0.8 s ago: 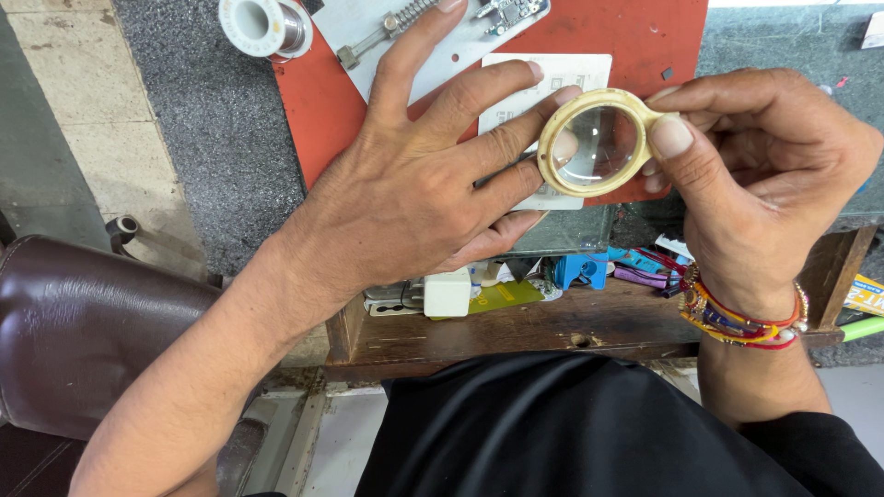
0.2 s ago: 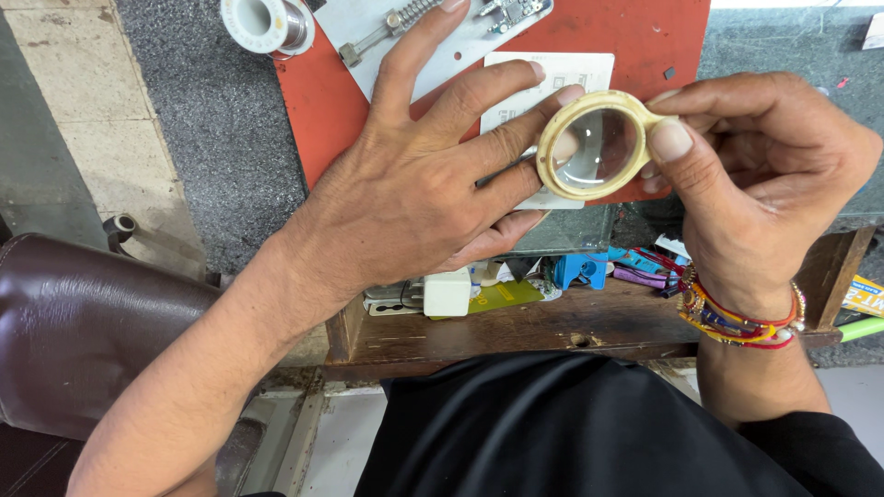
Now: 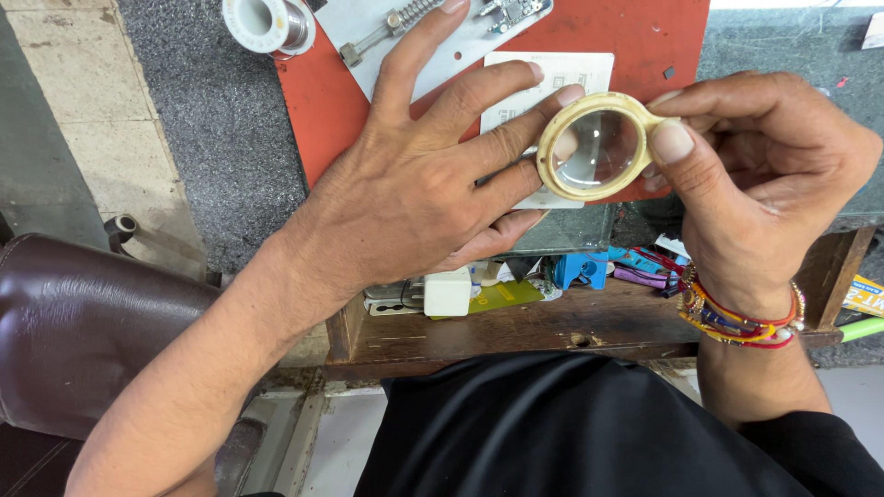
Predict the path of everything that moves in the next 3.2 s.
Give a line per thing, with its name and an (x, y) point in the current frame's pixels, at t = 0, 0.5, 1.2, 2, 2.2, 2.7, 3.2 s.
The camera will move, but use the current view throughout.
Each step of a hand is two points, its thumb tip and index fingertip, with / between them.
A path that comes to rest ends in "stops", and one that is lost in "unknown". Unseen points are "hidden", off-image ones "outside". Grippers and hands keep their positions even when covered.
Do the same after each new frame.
cream-framed magnifying glass: (594, 146) (598, 139) (599, 142) (604, 141) (633, 124) (685, 92) (699, 83)
left hand: (512, 219)/(537, 151) (514, 218)/(539, 152) (515, 221)/(533, 155) (515, 239)/(537, 166) (522, 234)/(539, 146) (525, 227)/(524, 96) (533, 235)/(542, 89)
right hand: (664, 120)/(676, 115) (669, 115)/(680, 111) (671, 118)/(681, 113) (677, 118)/(684, 109) (717, 104)/(720, 94) (779, 78)/(762, 81) (799, 74)/(778, 69)

